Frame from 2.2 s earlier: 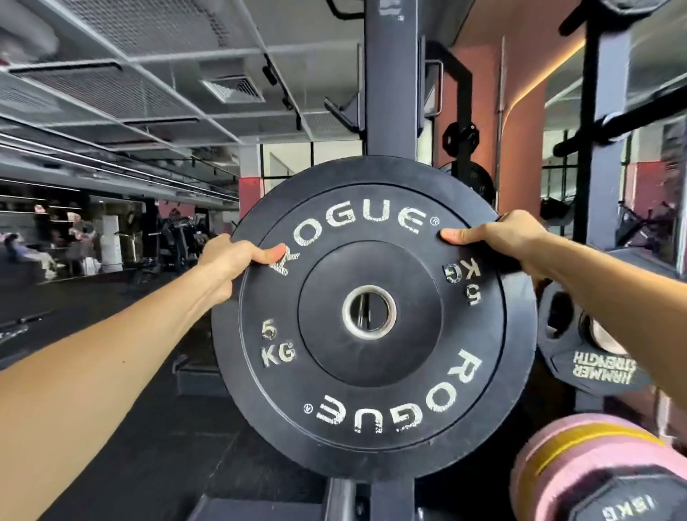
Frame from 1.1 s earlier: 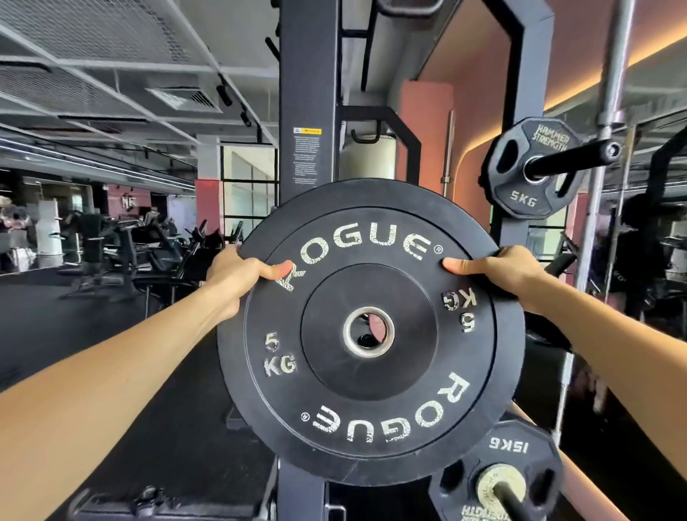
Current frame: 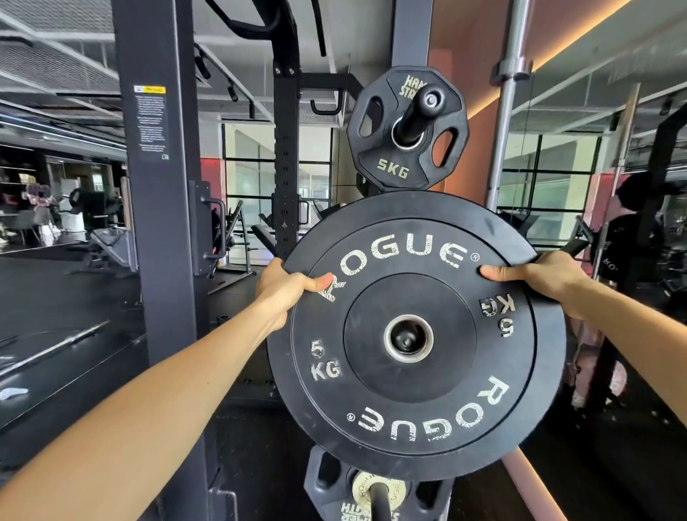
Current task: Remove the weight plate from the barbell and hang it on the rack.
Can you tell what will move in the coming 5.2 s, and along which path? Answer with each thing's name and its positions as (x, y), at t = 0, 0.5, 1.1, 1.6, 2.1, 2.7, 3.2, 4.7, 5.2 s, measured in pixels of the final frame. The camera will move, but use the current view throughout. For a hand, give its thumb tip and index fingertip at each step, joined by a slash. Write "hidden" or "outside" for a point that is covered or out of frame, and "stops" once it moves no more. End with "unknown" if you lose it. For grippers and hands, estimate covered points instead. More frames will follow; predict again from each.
black Rogue 5 kg bumper plate: (408, 338) (398, 325) (391, 305) (390, 304) (407, 305) stops
left hand: (335, 282)/(306, 267) (340, 276)/(315, 261) (343, 264)/(322, 251) (342, 262)/(319, 253) (294, 287)/(281, 270) (54, 302)/(70, 277) outside outside outside
right hand: (481, 275)/(497, 272) (462, 274)/(473, 267) (442, 259)/(457, 251) (439, 257)/(463, 252) (420, 271)/(451, 251) (197, 297)/(233, 279) (98, 317)/(140, 299) outside outside/(147, 508)

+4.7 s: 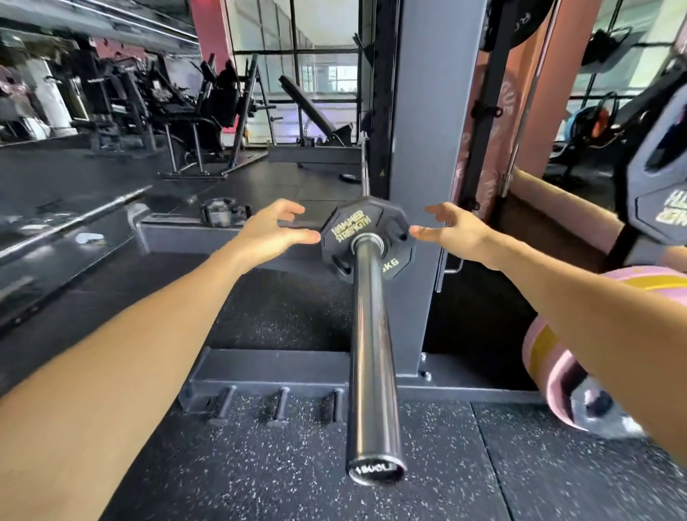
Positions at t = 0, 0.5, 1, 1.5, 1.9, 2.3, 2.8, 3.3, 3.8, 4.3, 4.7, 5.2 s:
small black Hammer Strength 2.5 kg plate: (367, 241) (367, 241) (367, 242) (369, 255) (370, 288) (374, 341) (377, 433) (374, 461) (402, 190) hidden hidden hidden
left hand: (319, 236)/(307, 212) (318, 272)/(307, 242) (334, 246)/(329, 231) (321, 251)/(321, 221) (312, 285)/(316, 250) (302, 331)/(304, 282) (280, 424)/(295, 371) (246, 436)/(272, 395) (255, 142)/(280, 126) outside unknown
right hand: (407, 230)/(423, 211) (394, 237)/(405, 207) (403, 241)/(415, 233) (413, 255)/(406, 245) (423, 281)/(414, 269) (442, 336)/(426, 316) (469, 421)/(443, 384) (504, 446)/(483, 420) (563, 151)/(557, 176) unknown

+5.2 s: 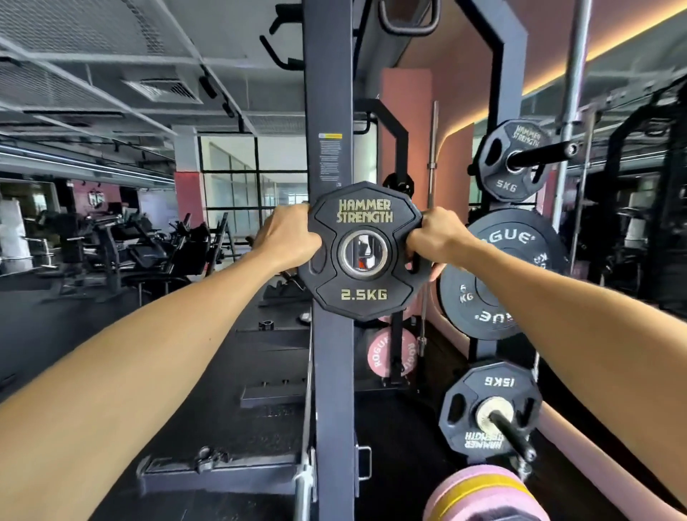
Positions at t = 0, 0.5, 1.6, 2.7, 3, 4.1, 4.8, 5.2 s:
small black Hammer Strength 2.5 kg plate: (364, 252) (471, 245) (572, 225) (558, 152) (536, 156) (517, 162) stops
left hand: (308, 239)/(313, 233) (418, 235)/(421, 233) (530, 217)/(535, 214) (526, 146)/(527, 145) (511, 147)/(510, 133) (498, 200)/(482, 183) (473, 262)/(443, 254) (475, 263)/(443, 256)
right hand: (422, 243)/(416, 254) (520, 237)/(515, 244) (600, 221)/(608, 224) (581, 156)/(579, 154) (559, 149)/(566, 136) (534, 198)/(542, 183) (536, 259)/(549, 248) (537, 257)/(550, 245)

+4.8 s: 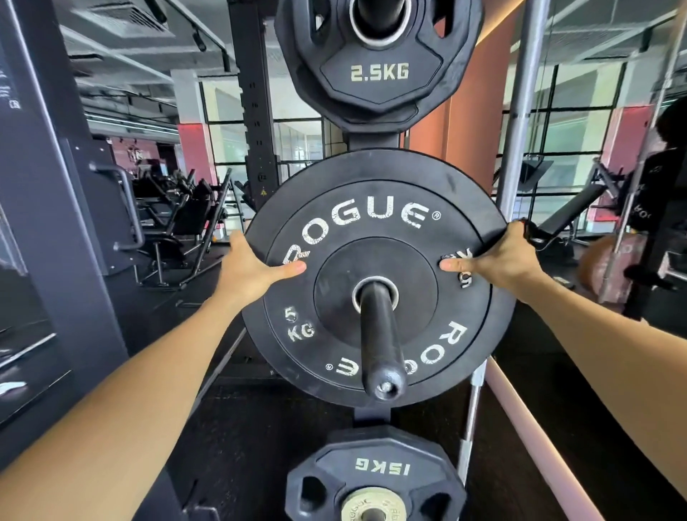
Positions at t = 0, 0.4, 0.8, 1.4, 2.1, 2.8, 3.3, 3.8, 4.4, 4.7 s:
black Rogue 5 kg bumper plate: (376, 293) (376, 297) (379, 324) (386, 376) (166, 462) outside outside outside outside outside
left hand: (304, 265)/(258, 245) (303, 269)/(257, 250) (290, 295)/(237, 266) (266, 343)/(204, 295) outside outside outside outside outside outside
right hand: (440, 263)/(492, 235) (440, 262)/(491, 231) (458, 283)/(512, 242) (498, 329)/(555, 258) (245, 444)/(405, 313) outside outside outside outside outside

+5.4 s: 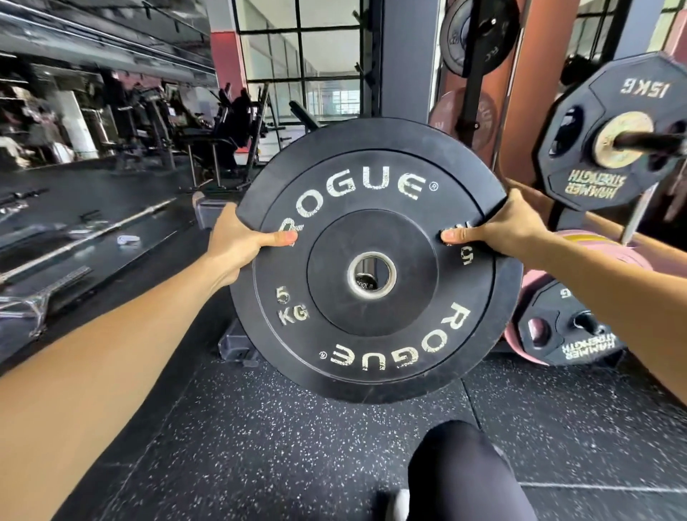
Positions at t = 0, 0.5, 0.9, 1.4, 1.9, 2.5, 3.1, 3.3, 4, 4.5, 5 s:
black Rogue 5 kg bumper plate: (371, 275) (362, 284) (363, 284) (363, 270) (363, 257) (363, 230) (363, 216) (363, 214) stops
left hand: (301, 237)/(265, 213) (293, 256)/(259, 231) (286, 260)/(256, 233) (294, 246)/(267, 218) (298, 238)/(272, 213) (310, 216)/(288, 196) (316, 204)/(299, 185) (318, 201)/(300, 184) (320, 195)/(298, 181) (326, 193)/(316, 169) (336, 23)/(321, 3)
right hand: (440, 236)/(477, 204) (424, 248)/(470, 220) (426, 251)/(471, 220) (422, 242)/(467, 214) (417, 234)/(460, 206) (404, 207)/(438, 185) (401, 198)/(430, 179) (399, 195)/(428, 177) (400, 194)/(431, 175) (407, 185)/(424, 169) (405, 33)/(417, 14)

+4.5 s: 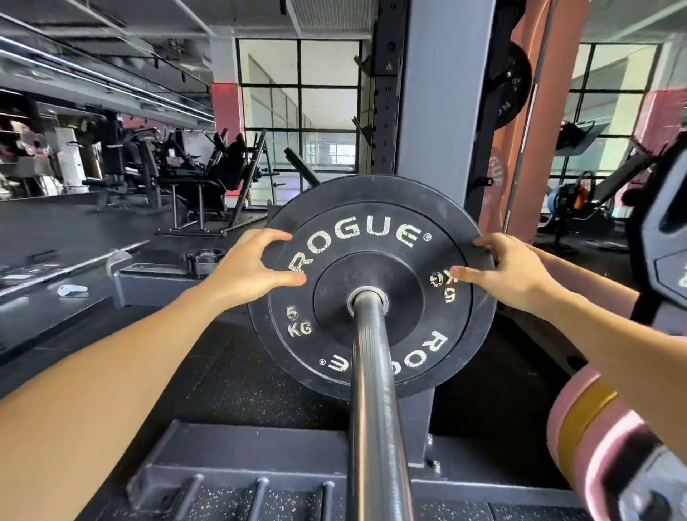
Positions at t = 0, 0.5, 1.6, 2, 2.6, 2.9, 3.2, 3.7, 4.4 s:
left hand: (306, 277)/(292, 233) outside outside outside outside outside outside outside unknown
right hand: (448, 269)/(472, 241) (465, 4)/outside outside outside outside outside outside outside unknown

